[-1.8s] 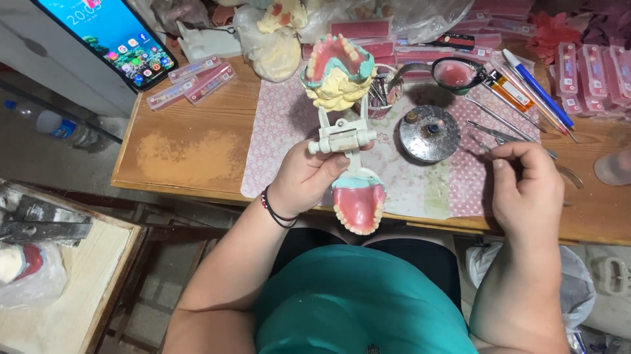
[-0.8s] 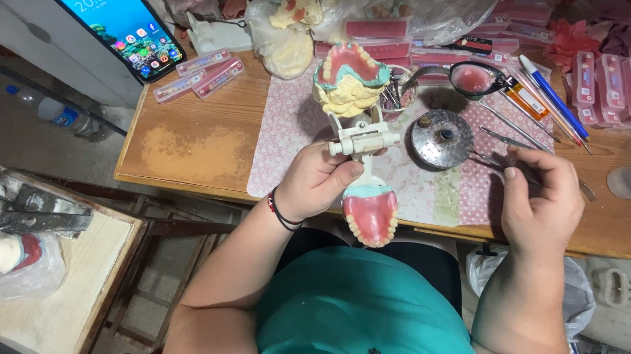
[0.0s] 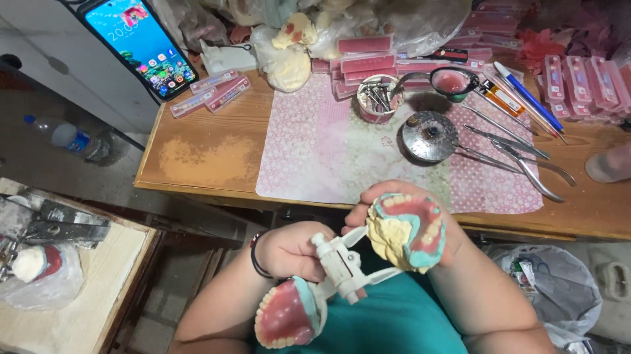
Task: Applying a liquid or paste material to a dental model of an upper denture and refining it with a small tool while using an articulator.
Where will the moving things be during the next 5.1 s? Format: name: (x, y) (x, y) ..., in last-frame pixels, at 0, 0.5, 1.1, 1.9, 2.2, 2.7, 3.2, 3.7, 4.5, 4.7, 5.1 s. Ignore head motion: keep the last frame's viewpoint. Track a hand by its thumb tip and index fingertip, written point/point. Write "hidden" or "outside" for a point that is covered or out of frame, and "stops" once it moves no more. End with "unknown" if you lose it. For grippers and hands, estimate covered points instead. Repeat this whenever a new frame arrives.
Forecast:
white articulator with denture models: (343, 265) (349, 219) (335, 194) (343, 195) (353, 189) (330, 155) (324, 140) (327, 140) stops
short metal wax carver: (488, 159) (488, 159) (488, 159) (488, 159) (488, 159) (488, 159) (516, 155) (438, 203) (422, 203) stops
left hand: (332, 286)/(341, 293) (296, 245)/(278, 176) (302, 169)/(272, 110) (315, 180)/(258, 102) (353, 247)/(369, 152) (366, 189)/(362, 146) (347, 169)/(351, 140) (348, 167)/(346, 132) (347, 165)/(345, 134) (347, 166)/(348, 133) (347, 165)/(350, 130)
right hand: (443, 264)/(366, 198) (428, 254)/(415, 188) (390, 266)/(409, 202) (413, 221)/(408, 201) (388, 242)/(415, 192) (419, 186)/(442, 141) (512, 161)/(503, 158) (430, 200)/(426, 191) (410, 197)/(400, 192) stops

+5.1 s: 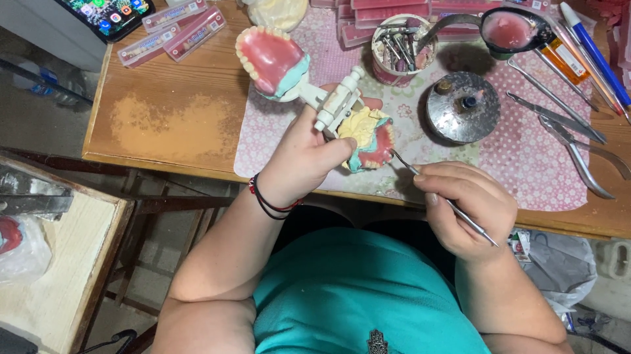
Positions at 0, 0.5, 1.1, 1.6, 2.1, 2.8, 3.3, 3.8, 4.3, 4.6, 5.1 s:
short metal wax carver: (445, 198) (442, 196) (442, 196) (443, 197) (447, 198) (439, 192) (472, 188) (597, 103) outside (535, 154) (536, 144)
left hand: (354, 142)/(361, 93) (353, 142)/(355, 94) (352, 142)/(352, 102) (352, 142)/(352, 99) (353, 143)/(350, 97) (354, 142)/(355, 95) (353, 143)/(361, 92) (354, 142)/(365, 102) (355, 142)/(370, 104) (357, 146)/(365, 104) (358, 140)/(360, 86)
right hand: (432, 189)/(421, 183) (429, 189)/(417, 181) (429, 189)/(416, 184) (428, 190)/(416, 184) (434, 189)/(421, 185) (424, 189)/(415, 179) (467, 185)/(456, 171) (578, 87)/(571, 82) (597, 162)/(625, 103) (540, 152)/(538, 146) outside

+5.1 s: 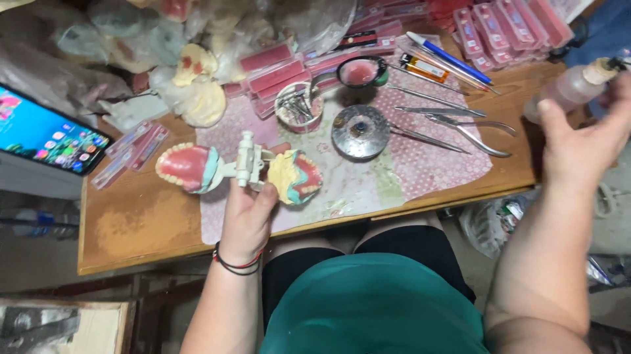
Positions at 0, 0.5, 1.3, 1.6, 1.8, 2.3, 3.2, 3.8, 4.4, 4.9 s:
white articulator with denture models: (244, 165) (234, 169) (231, 173) (228, 179) (225, 181) (223, 181) (241, 179) (247, 176) (246, 195) (295, 207)
translucent plastic alcohol torch bottle: (570, 90) (402, 174) (362, 195) (342, 207) (374, 194) (564, 99) (458, 128) stops
left hand: (273, 185)/(268, 145) (256, 198)/(246, 139) (248, 205)/(239, 141) (248, 212)/(239, 144) (248, 211)/(237, 142) (241, 208)/(241, 147) (244, 208)/(274, 161) (196, 179)/(255, 138) (171, 189)/(234, 157) (246, 199)/(262, 162)
right hand: (543, 102)/(619, 72) (400, 199)/(414, 158) (371, 217)/(377, 171) (354, 224)/(355, 183) (388, 214)/(390, 172) (565, 104)/(577, 89) (306, 238)/(293, 176) (299, 243)/(285, 189) (299, 261)/(286, 201) (329, 261)/(314, 194)

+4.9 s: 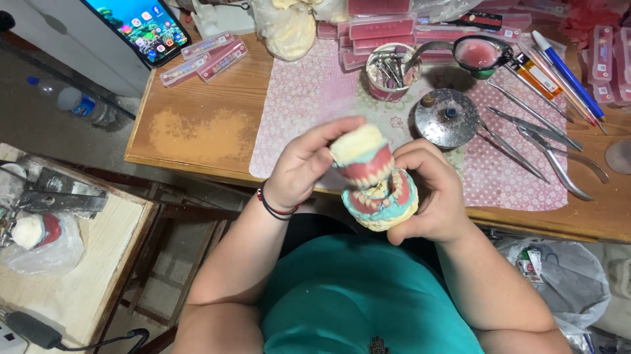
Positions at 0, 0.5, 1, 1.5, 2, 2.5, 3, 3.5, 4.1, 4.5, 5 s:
white articulator with denture models: (373, 177) (379, 174) (378, 173) (378, 173) (379, 174) (378, 173) (385, 174) (385, 174) (382, 173) stops
long double-ended metal spatula: (529, 110) (529, 110) (529, 110) (529, 110) (529, 110) (529, 110) (539, 116) (598, 130) (513, 225) (511, 225) (507, 226)
left hand: (327, 150)/(353, 119) (359, 245)/(369, 118) (389, 206)/(374, 124) (389, 204)/(376, 126) (390, 201)/(376, 128) (379, 215)/(368, 134) (380, 221)/(380, 140) stops
right hand: (390, 243)/(392, 171) (379, 232)/(399, 165) (376, 230)/(399, 167) (376, 231)/(400, 168) (371, 230)/(401, 167) (369, 219)/(400, 160) (572, 147)/(577, 130) (600, 150)/(596, 122) (437, 201)/(445, 193) (426, 197)/(448, 196) (420, 197)/(444, 198)

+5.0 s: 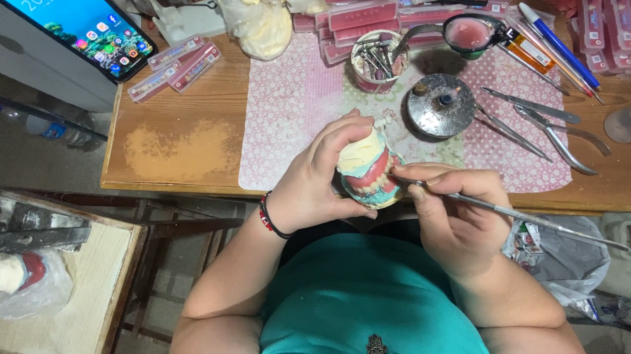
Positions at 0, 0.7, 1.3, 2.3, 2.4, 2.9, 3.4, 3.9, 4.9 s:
long double-ended metal spatula: (510, 211) (512, 208) (516, 200) (513, 220) (512, 222) (515, 213) (521, 198) (519, 185) (623, 48)
right hand: (415, 189)/(441, 188) (416, 190)/(436, 188) (416, 189)/(434, 183) (421, 198)/(428, 193) (422, 196)/(427, 192) (422, 189)/(429, 185) (421, 184)/(433, 180) (421, 178)/(437, 172) (554, 45)/(591, 38)

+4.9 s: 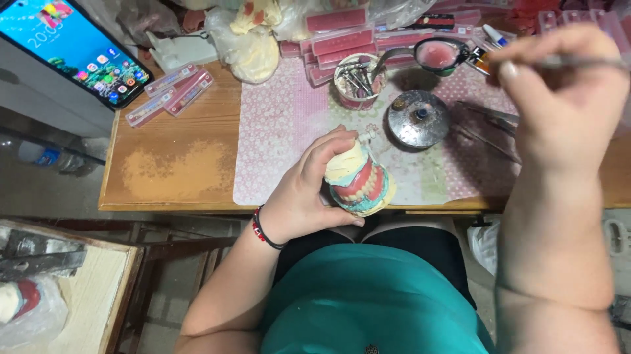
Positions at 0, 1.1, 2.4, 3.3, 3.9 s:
white articulator with denture models: (359, 177) (360, 179) (623, 347) outside outside
long double-ended metal spatula: (562, 62) (528, 99) (520, 98) stops
left hand: (364, 224)/(350, 144) (363, 226)/(350, 144) outside outside outside
right hand: (505, 62)/(534, 55) (567, 67)/(574, 57) outside outside outside

